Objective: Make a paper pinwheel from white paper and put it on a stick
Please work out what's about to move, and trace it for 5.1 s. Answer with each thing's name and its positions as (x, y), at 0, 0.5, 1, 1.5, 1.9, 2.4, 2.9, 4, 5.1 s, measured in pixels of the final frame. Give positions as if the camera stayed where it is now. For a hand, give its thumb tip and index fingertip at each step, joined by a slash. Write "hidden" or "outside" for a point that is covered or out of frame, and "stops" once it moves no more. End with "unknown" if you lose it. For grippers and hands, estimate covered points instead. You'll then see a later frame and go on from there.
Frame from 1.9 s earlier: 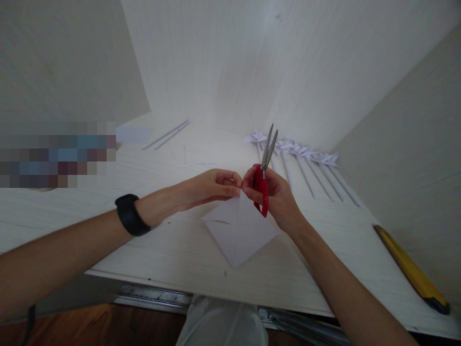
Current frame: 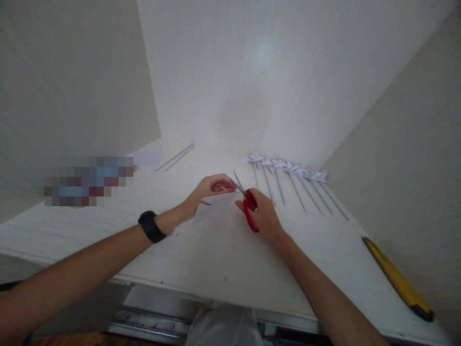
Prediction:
white paper square with slits: (213, 207) (219, 202) (220, 209) (221, 208) (221, 209) (224, 206) stops
right hand: (239, 201)/(248, 204) (239, 201)/(248, 201) (241, 202)/(247, 202) (242, 202)/(248, 202) (245, 202)/(249, 201) (245, 201)/(249, 200) (249, 203)/(250, 201) stops

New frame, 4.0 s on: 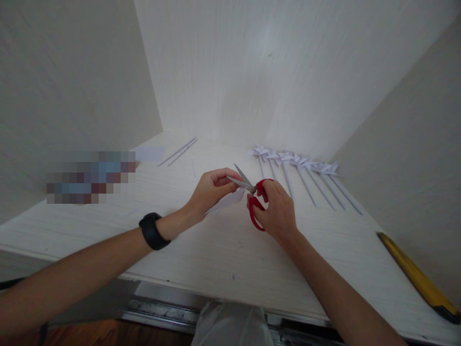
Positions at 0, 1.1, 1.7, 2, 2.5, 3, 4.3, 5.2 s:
red-handled scissors: (253, 191) (253, 191) (253, 191) (253, 191) (253, 191) (254, 190) (254, 191) (265, 181)
right hand: (255, 199)/(258, 197) (257, 197)/(260, 196) (256, 198)/(258, 196) (257, 198)/(258, 197) (257, 198)/(258, 196) (257, 196)/(258, 196) (253, 196)/(259, 196) (253, 185)/(258, 195)

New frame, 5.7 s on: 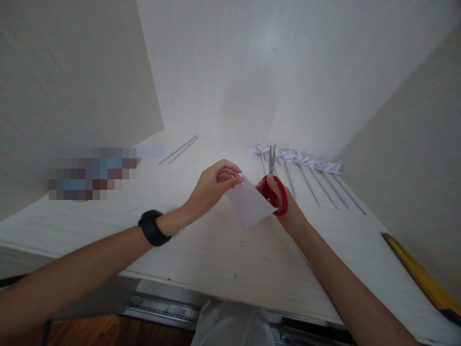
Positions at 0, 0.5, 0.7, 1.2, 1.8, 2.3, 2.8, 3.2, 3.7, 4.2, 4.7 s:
red-handled scissors: (272, 176) (259, 180) (260, 181) (260, 182) (259, 182) (258, 182) (276, 174) (272, 174) (262, 181) stops
white paper square with slits: (249, 204) (243, 215) (244, 214) (245, 215) (246, 214) (243, 216) (243, 199) (241, 207) (242, 224) (241, 230) (240, 232)
left hand: (245, 178)/(240, 175) (247, 189)/(242, 184) (247, 192)/(244, 185) (248, 188)/(245, 186) (243, 182)/(243, 188) (249, 198)/(242, 195) (240, 186)/(238, 185) (247, 194)/(245, 191) (247, 201)/(248, 198) (250, 201)/(246, 201) (251, 205)/(246, 205)
right hand: (267, 174)/(258, 191) (246, 202)/(249, 196) (247, 203)/(250, 197) (247, 204)/(253, 197) (248, 202)/(251, 198) (247, 200)/(248, 198) (259, 187)/(264, 182) (257, 190)/(261, 185) (251, 199)/(252, 195) stops

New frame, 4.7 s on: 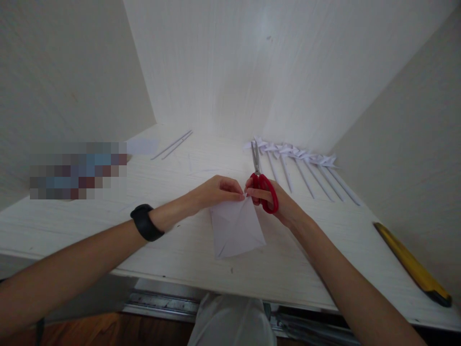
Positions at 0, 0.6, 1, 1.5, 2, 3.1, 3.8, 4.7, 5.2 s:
white paper square with slits: (237, 227) (233, 227) (232, 225) (233, 222) (231, 223) (230, 222) (228, 219) (233, 222) (230, 224)

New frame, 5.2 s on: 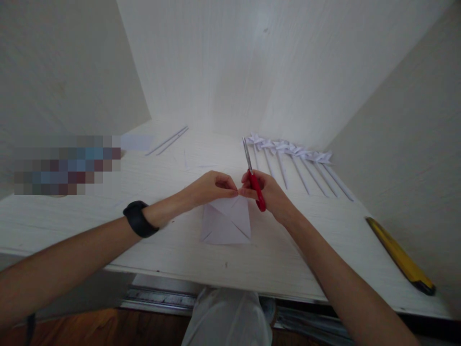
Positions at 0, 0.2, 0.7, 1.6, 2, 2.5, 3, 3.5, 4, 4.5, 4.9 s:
red-handled scissors: (250, 171) (252, 170) (252, 169) (250, 172) (250, 171) (250, 170) (254, 169) (252, 171) (259, 166) stops
white paper square with slits: (226, 219) (226, 217) (227, 212) (233, 213) (233, 214) (233, 213) (231, 212) (232, 214) (237, 216) (240, 219) (241, 220)
left hand: (239, 195)/(235, 195) (240, 191)/(234, 192) (238, 188)/(237, 190) (237, 188)/(239, 189) (236, 189)/(237, 189) (239, 187)/(237, 187) (239, 186)/(239, 182) (237, 192)/(238, 182) (238, 193)/(237, 183) (240, 195)/(240, 182) (240, 198)/(241, 184)
right hand: (236, 192)/(244, 184) (238, 188)/(243, 184) (239, 187)/(244, 182) (241, 189)/(242, 183) (239, 188)/(243, 182) (239, 188)/(244, 181) (237, 188)/(243, 182) (234, 190)/(241, 181) (241, 183)/(246, 176) (245, 181)/(247, 175) (245, 180)/(248, 175)

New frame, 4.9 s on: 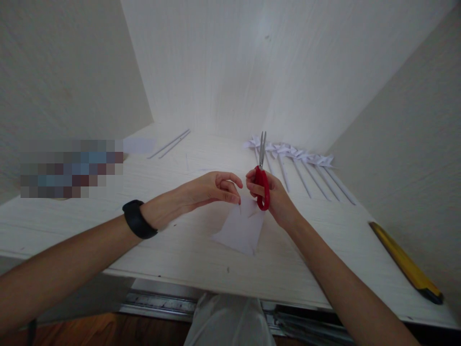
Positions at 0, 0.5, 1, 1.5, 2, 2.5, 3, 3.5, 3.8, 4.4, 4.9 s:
red-handled scissors: (261, 169) (258, 171) (259, 171) (263, 169) (252, 176) (264, 171) (261, 176) (261, 175) (264, 171) (260, 171) (250, 181)
white paper square with slits: (241, 224) (240, 225) (238, 221) (237, 199) (241, 198) (239, 205) (240, 219) (242, 222) (238, 211) (235, 201) (232, 196)
left hand: (240, 202)/(241, 188) (240, 201)/(244, 190) (239, 196)/(242, 184) (231, 174)/(230, 171) (234, 177)/(235, 171) (237, 175)/(240, 169) (240, 188)/(241, 187) (242, 189)/(239, 190) (242, 179)/(237, 181) (237, 170)/(234, 173) (236, 172)/(234, 174)
right hand: (245, 184)/(248, 179) (244, 187)/(246, 180) (244, 184)/(247, 182) (245, 180)/(251, 178) (237, 193)/(247, 187) (251, 189)/(255, 184) (252, 200)/(254, 190) (250, 198)/(252, 191) (247, 189)/(251, 184) (248, 186)/(257, 179) (244, 189)/(254, 189)

